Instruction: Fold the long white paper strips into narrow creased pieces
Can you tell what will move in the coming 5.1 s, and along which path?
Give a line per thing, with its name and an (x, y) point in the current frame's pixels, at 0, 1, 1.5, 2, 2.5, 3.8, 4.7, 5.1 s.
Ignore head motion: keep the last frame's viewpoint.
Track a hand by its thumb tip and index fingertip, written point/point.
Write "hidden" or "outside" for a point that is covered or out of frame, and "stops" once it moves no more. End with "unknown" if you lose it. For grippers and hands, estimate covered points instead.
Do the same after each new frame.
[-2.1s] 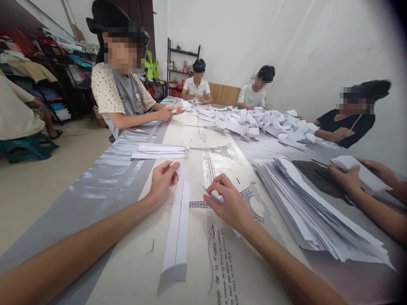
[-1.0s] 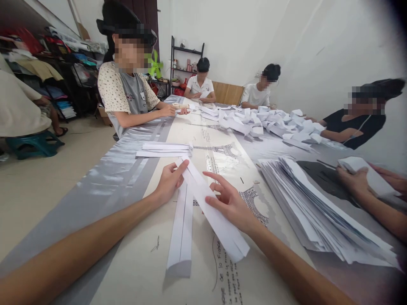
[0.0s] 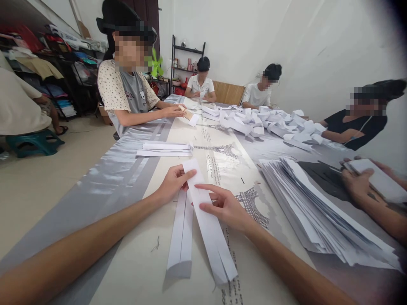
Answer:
white paper strip: (205, 213) (206, 211) (208, 211) (206, 210) (207, 211) (194, 193) stops
folded white paper strip: (182, 225) (189, 208) (191, 208) (190, 205) (190, 206) (179, 195) stops
left hand: (197, 171)/(192, 179) (198, 187)/(201, 180) (200, 196)/(204, 178) (200, 195)/(203, 175) (202, 191)/(201, 181) (189, 184)/(189, 173) stops
right hand: (200, 205)/(195, 189) (208, 193)/(203, 190) (207, 191)/(201, 178) (204, 188)/(198, 176) (203, 187)/(200, 173) (197, 230)/(197, 238) (193, 223)/(192, 227) (193, 219)/(192, 225)

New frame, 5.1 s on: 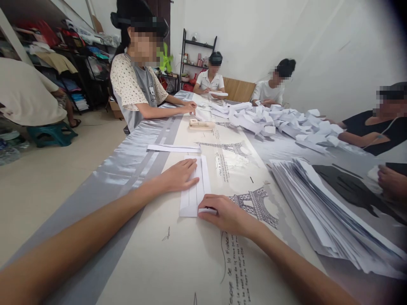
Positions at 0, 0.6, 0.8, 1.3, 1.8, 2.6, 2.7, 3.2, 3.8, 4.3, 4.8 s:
right hand: (201, 213)/(200, 218) (201, 213)/(201, 216) (201, 213)/(203, 212) (201, 218)/(200, 219) (201, 214)/(200, 221) (201, 211)/(198, 210) (201, 212)/(199, 207) (221, 223)/(205, 228) (211, 213)/(203, 214) (211, 218)/(208, 219) (209, 219)/(209, 218)

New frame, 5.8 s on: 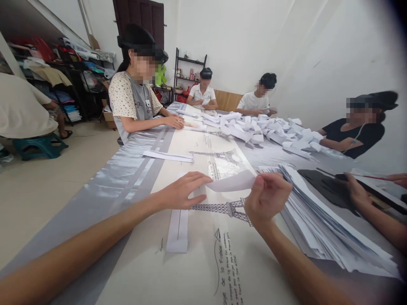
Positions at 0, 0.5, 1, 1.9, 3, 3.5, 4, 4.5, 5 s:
white paper strip: (230, 181) (174, 164) (170, 158) stops
white paper strip: hidden hidden hidden (295, 178) (225, 190) (216, 180) (217, 200) (211, 206) (213, 208)
left hand: (204, 195)/(214, 185) (165, 161)/(167, 163) (164, 164)/(165, 163) (195, 189)/(198, 185) (218, 189)/(222, 189) (212, 180)/(208, 186) (209, 179)/(214, 182) (207, 185)/(205, 189) (206, 185)/(203, 192)
right hand: (257, 179)/(260, 177) (243, 171)/(241, 165) unknown

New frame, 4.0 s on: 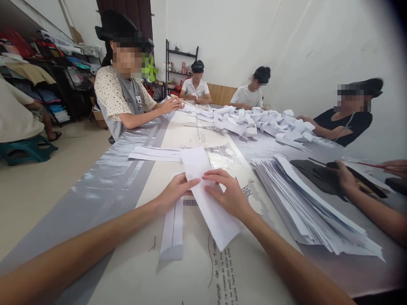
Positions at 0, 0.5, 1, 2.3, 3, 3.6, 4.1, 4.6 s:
white paper strip: (209, 195) (203, 202) (205, 203) (199, 194) (202, 189) (198, 190) (199, 194) (201, 197)
left hand: (199, 174)/(206, 177) (198, 180)/(197, 185) (198, 180)/(195, 188) (184, 165)/(185, 168) (180, 164)/(177, 166) (177, 176)/(186, 172) (191, 193)/(189, 190) (191, 183)/(191, 187)
right hand: (208, 186)/(202, 177) (205, 184)/(202, 184) (207, 181)/(203, 180) (200, 186)/(213, 199) (209, 184)/(222, 196) (207, 191)/(202, 197) (200, 200)/(204, 204) (207, 194)/(198, 191)

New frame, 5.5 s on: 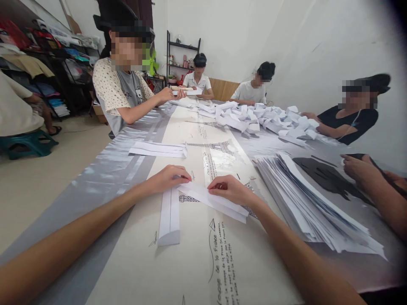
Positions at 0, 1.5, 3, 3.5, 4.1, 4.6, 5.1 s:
white paper strip: (203, 196) (203, 201) (202, 210) (194, 210) (207, 212) (209, 210) (208, 208)
left hand: (190, 180)/(191, 184) (187, 175)/(185, 176) (191, 183)/(190, 171) (188, 181)/(188, 175) (194, 188)/(189, 181) (196, 192)/(197, 192) (196, 189)/(197, 192)
right hand: (210, 191)/(208, 194) (207, 193)/(200, 196) (201, 211)/(193, 196) (199, 221)/(191, 207) (202, 197)/(206, 200) (205, 201)/(212, 202) (209, 198)/(212, 204)

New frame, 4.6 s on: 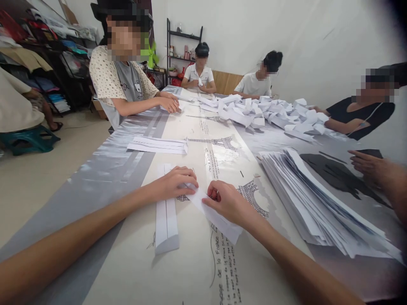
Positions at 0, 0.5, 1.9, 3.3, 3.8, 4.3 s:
white paper strip: (210, 209) (210, 207) (199, 201) (203, 209) (201, 208) (200, 205)
left hand: (197, 190)/(198, 190) (197, 188)/(197, 190) (191, 186)/(182, 187) (198, 196)/(194, 173) (197, 193)/(196, 170) (188, 171)/(189, 162)
right hand: (206, 200)/(213, 201) (211, 196)/(213, 203) (211, 198)/(201, 198) (212, 238)/(198, 206) (217, 246)/(198, 206) (211, 240)/(198, 208)

